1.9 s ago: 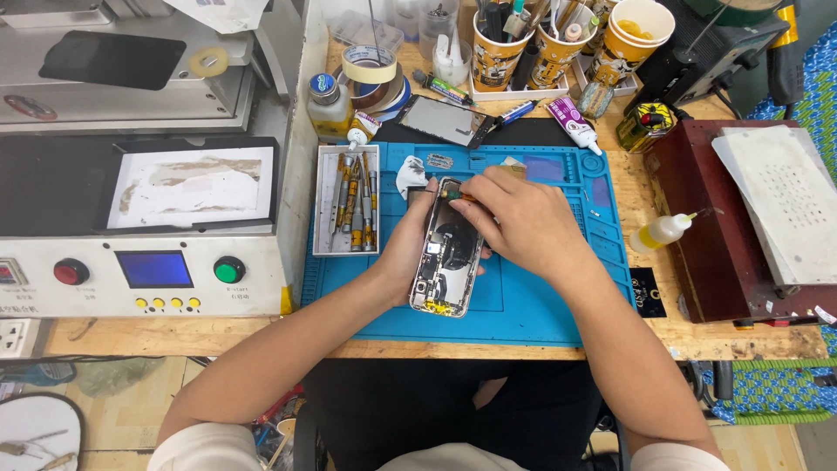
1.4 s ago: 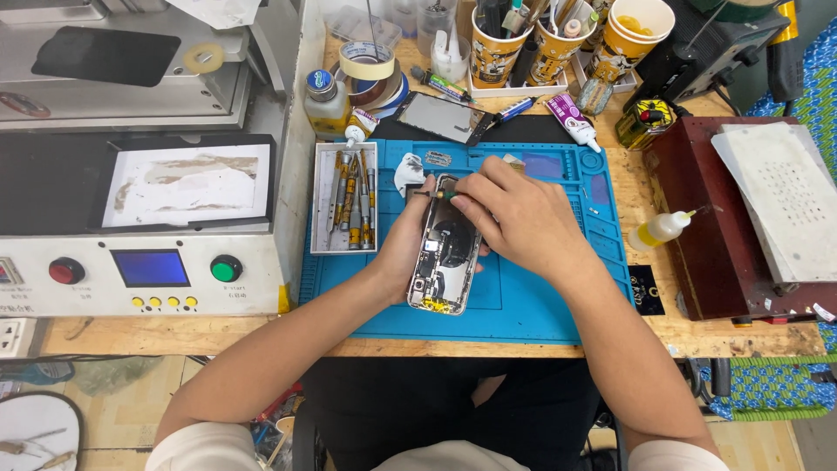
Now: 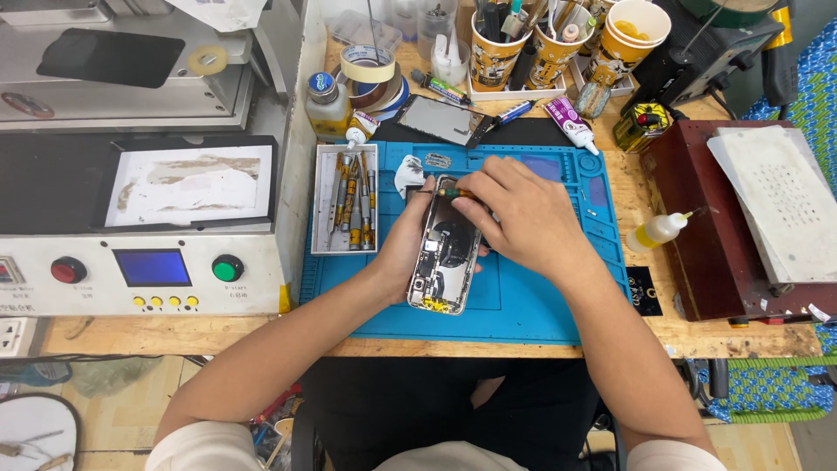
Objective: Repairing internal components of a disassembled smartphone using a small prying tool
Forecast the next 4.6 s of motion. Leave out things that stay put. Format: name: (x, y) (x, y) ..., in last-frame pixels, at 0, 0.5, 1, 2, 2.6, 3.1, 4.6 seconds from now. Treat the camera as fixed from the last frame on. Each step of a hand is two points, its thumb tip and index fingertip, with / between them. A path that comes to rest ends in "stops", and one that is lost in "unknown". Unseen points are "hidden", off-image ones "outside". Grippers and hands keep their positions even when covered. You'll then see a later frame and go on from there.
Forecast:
left hand: (436, 178)/(480, 211) (438, 179)/(480, 211) (437, 178)/(481, 211) (436, 178)/(481, 211) (431, 183)/(473, 201) (420, 175)/(468, 174) (424, 179)/(470, 186)

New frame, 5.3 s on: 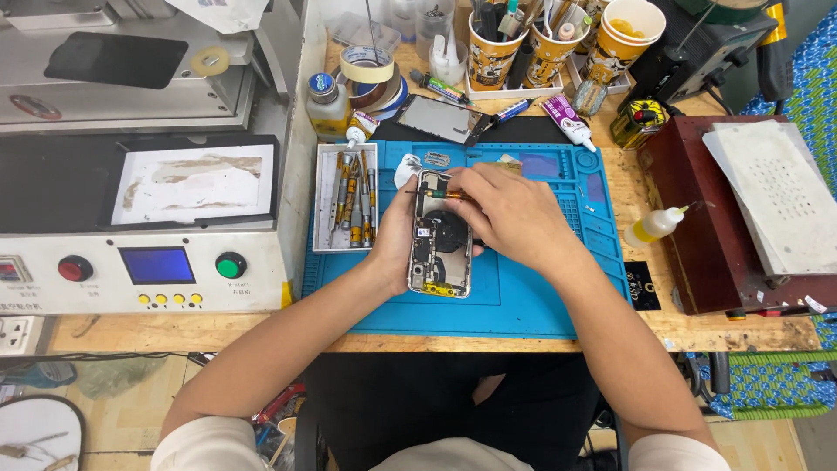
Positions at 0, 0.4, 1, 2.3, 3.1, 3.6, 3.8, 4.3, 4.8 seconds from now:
left hand: (423, 179)/(467, 183) (423, 179)/(468, 183) (428, 171)/(470, 184) (419, 176)/(468, 177) (415, 171)/(460, 178) (411, 170)/(454, 180) (413, 166)/(460, 177) (409, 164)/(452, 172) (409, 160)/(449, 168)
right hand: (450, 201)/(452, 191) (451, 201)/(453, 192) (454, 202)/(459, 193) (447, 206)/(455, 196) (443, 212)/(445, 202) (443, 211)/(448, 203) (444, 214)/(445, 200) (440, 215)/(440, 202) (438, 215)/(437, 206)

